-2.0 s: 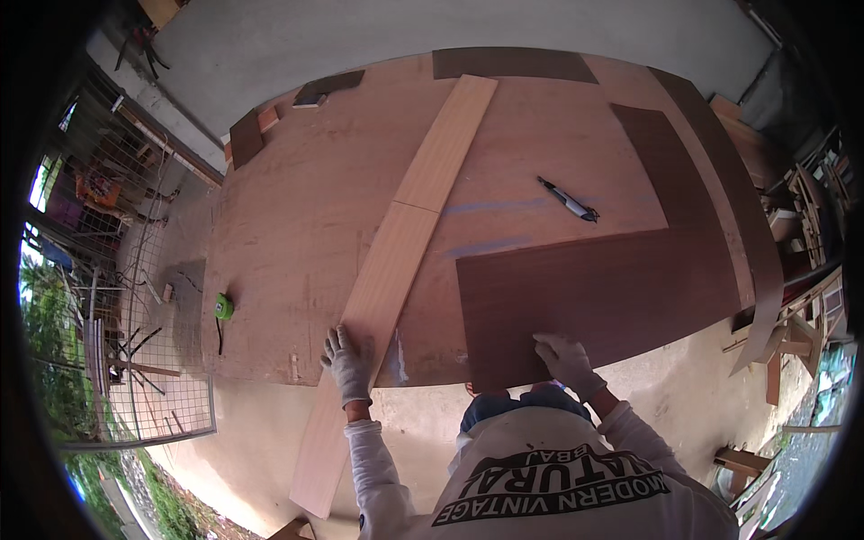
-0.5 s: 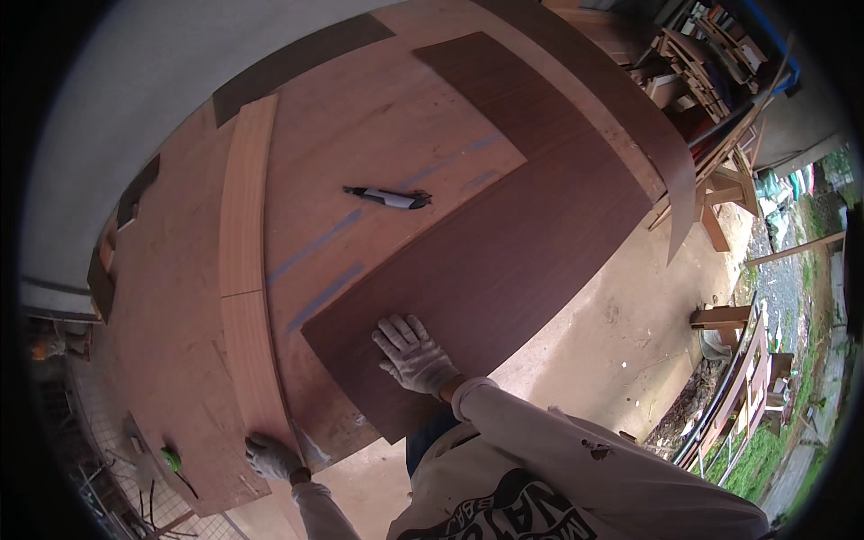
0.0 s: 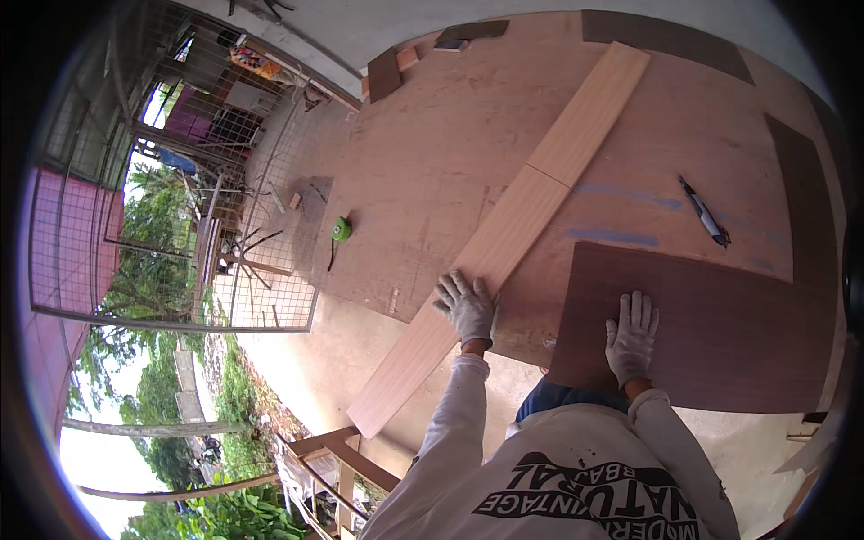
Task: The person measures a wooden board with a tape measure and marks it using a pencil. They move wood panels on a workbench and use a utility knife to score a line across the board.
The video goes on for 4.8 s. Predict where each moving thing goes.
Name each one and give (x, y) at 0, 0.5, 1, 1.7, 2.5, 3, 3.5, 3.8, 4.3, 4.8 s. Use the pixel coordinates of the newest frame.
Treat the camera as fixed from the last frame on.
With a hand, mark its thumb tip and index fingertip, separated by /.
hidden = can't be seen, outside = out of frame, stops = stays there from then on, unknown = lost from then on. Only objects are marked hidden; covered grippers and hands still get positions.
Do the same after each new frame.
green tape measure: (342, 231) (342, 231) (404, 272) (534, 353) (601, 351) (551, 345) (546, 351) (538, 353) (549, 362) (602, 354)
left hand: (481, 281)/(454, 273) (406, 248)/(379, 238) (364, 220)/(356, 219) (553, 376)/(576, 341) (598, 353)/(591, 356) (559, 339)/(552, 338) (555, 345)/(549, 341) (549, 347)/(543, 345) (548, 353)/(545, 358) (611, 347)/(604, 351)
right hand: (613, 321)/(629, 297) (614, 318)/(628, 293) (516, 344)/(542, 328) (565, 386)/(565, 375) (808, 391)/(806, 385) (822, 379)/(822, 375) (825, 375)/(825, 377) (824, 376)/(823, 380) (816, 367)/(815, 364) (818, 375)/(819, 371)

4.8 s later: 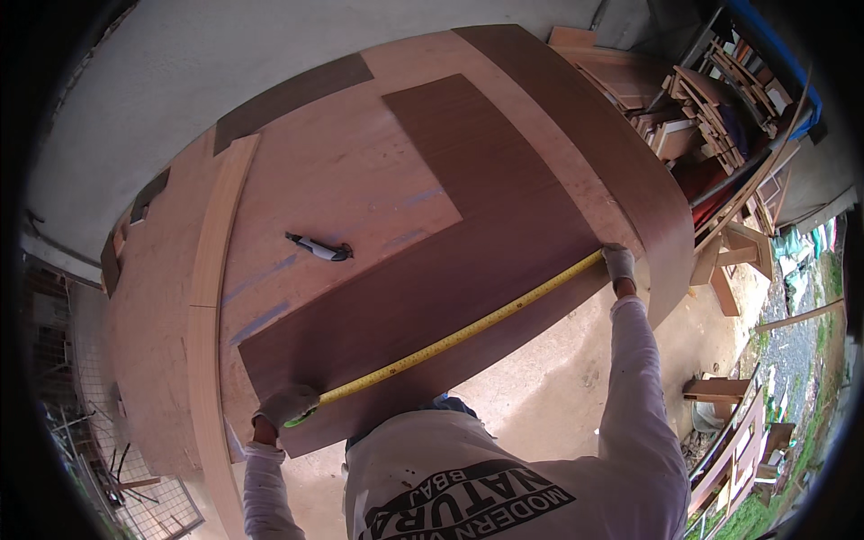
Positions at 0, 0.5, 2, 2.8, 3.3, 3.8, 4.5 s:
green tape measure: (300, 413) (343, 418) (288, 476) (296, 462) (313, 452) (324, 455) (282, 454)
dark brown L-shaped laminate sheet: (466, 283) (466, 283) (452, 296) (444, 297) (452, 290) stops
left hand: (314, 401)/(315, 407) (358, 411)/(356, 404) (283, 457)/(295, 458) (290, 443)/(298, 432) (319, 469)/(315, 428) (334, 477)/(321, 430) (296, 454)/(303, 445)
right hand: (603, 248)/(603, 244) (598, 274)/(609, 265) (467, 375)/(459, 376) (385, 404)/(386, 392) (319, 456)/(316, 441) (326, 449)/(327, 439) (434, 367)/(425, 359)

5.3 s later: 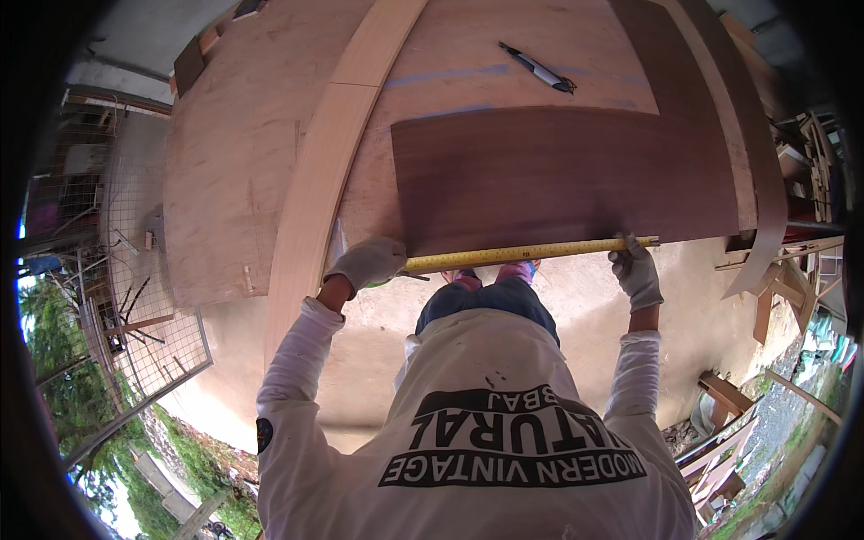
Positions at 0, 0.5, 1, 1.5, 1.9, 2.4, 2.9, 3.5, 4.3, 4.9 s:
green tape measure: (385, 273) (366, 271) (368, 272) (373, 270) (393, 266) (397, 272) (378, 276) (388, 269) (396, 272) (388, 271)
left hand: (396, 268)/(400, 263) (374, 265)/(377, 262) (384, 267)/(380, 264) (390, 260)/(376, 261) (386, 261)/(377, 259) (380, 264)/(374, 269) (389, 265)/(382, 267) (386, 262)/(378, 260) stops
right hand: (633, 232)/(619, 236) (649, 224)/(644, 226) (672, 226)/(667, 228) (665, 226)/(660, 231) (661, 223)/(653, 233) (659, 222)/(652, 235) (667, 224)/(667, 241) (665, 227)/(661, 237) stops

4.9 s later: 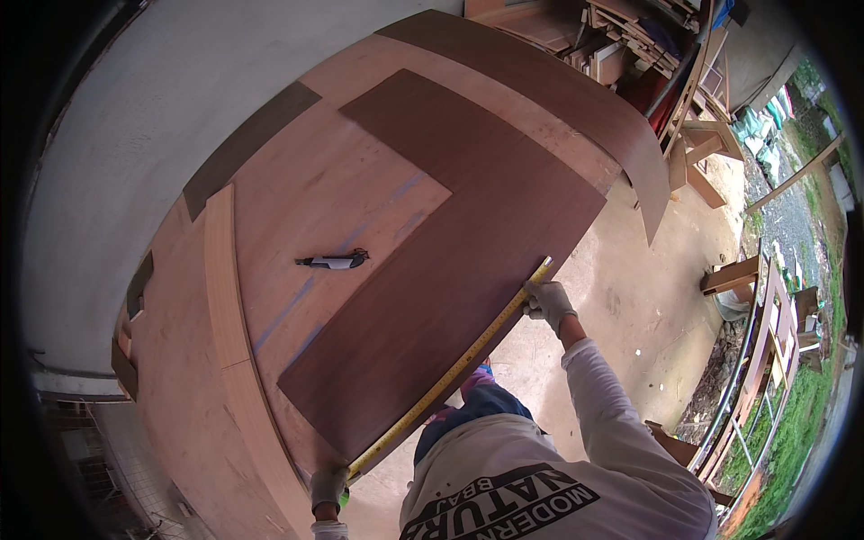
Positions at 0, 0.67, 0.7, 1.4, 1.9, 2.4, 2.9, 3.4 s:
green tape measure: (340, 489) (333, 498) (330, 497) (316, 508) (241, 487) (232, 470) stops
left hand: (347, 472)/(344, 471) (349, 473)/(346, 478) (350, 472)/(347, 479) (314, 469)/(324, 473) (227, 461)/(218, 460) (236, 462)/(221, 465) (405, 464)/(359, 446) (380, 469)/(350, 457)
right hand: (525, 281)/(528, 294) (529, 277)/(531, 288) (532, 275)/(534, 285) (328, 416)/(335, 420) (459, 397)/(458, 396) (449, 400)/(450, 407) (530, 306)/(525, 306) (567, 228)/(560, 229)

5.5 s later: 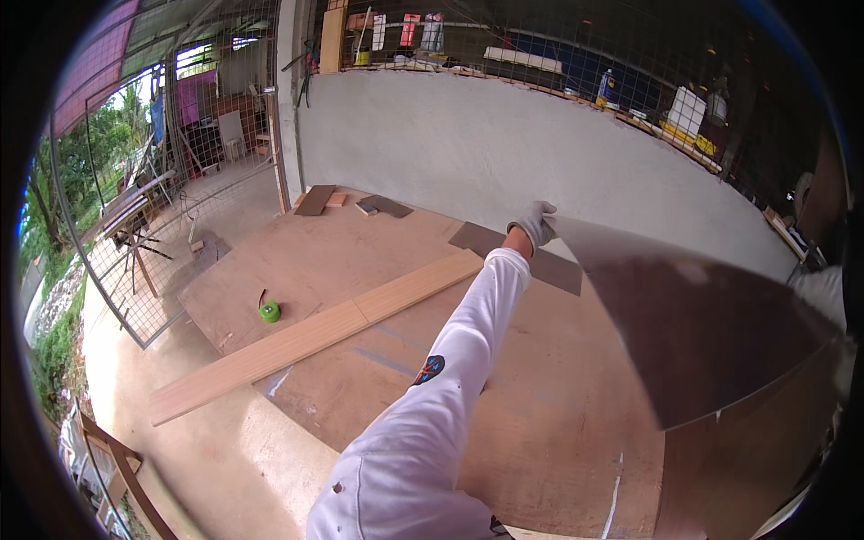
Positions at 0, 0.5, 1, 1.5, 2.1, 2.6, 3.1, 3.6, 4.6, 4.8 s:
dark brown L-shaped laminate sheet: (702, 331) (441, 398) (414, 390) stops
long light wooden plank: (311, 335) (311, 335) (311, 335) (311, 335) (298, 339) (296, 341) (283, 351) (284, 335) (283, 338) (296, 367)
black and grey utility knife: (451, 360) (451, 360) (451, 360) (451, 360) (451, 360) (486, 364) (520, 378) stops
left hand: (552, 208)/(559, 212) (462, 240)/(474, 236) (409, 276)/(422, 269) (314, 352)/(306, 317) (201, 393)/(187, 384) (198, 388)/(181, 378) (162, 392)/(143, 397) (161, 372)/(157, 382) (178, 373)/(178, 377) (177, 381)/(178, 384)

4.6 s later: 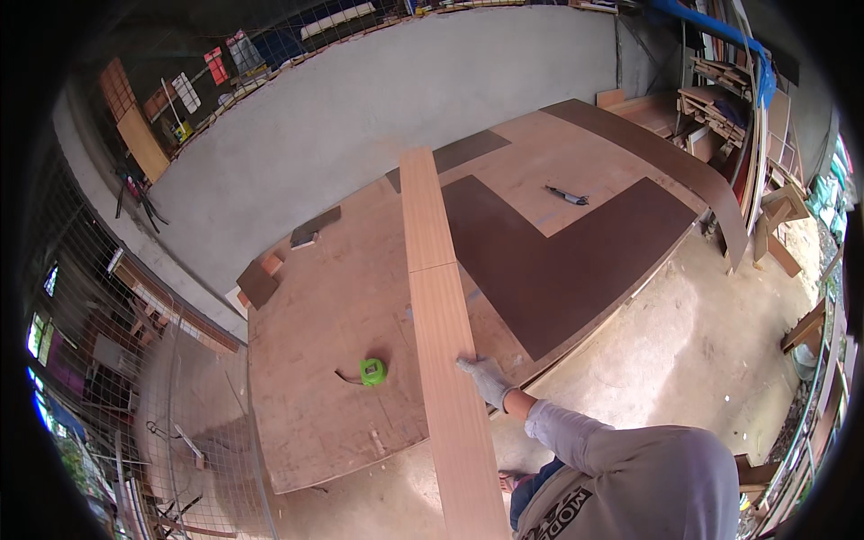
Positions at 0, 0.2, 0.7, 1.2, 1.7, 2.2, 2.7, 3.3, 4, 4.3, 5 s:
long light wooden plank: (444, 337) (498, 336) (624, 270) (723, 326) (707, 308) (656, 259) (595, 196) (566, 178) (585, 172) (594, 165) (604, 164)
left hand: (402, 503)/(399, 511) (415, 507)/(411, 513) (532, 525)/(524, 527) (637, 516)/(633, 510) (702, 439)/(696, 450) (608, 358)/(593, 356) (507, 227)/(476, 226) (500, 202)/(470, 199) stops
right hand: (456, 361)/(456, 362) (488, 355)/(486, 355) (540, 316)/(531, 316) (655, 421)/(637, 419) (700, 380)/(689, 382) (699, 369)/(688, 378) (673, 412)/(671, 419) (645, 381)/(642, 383) (639, 377)/(645, 385) (641, 366)/(646, 382) (642, 361)/(646, 379)

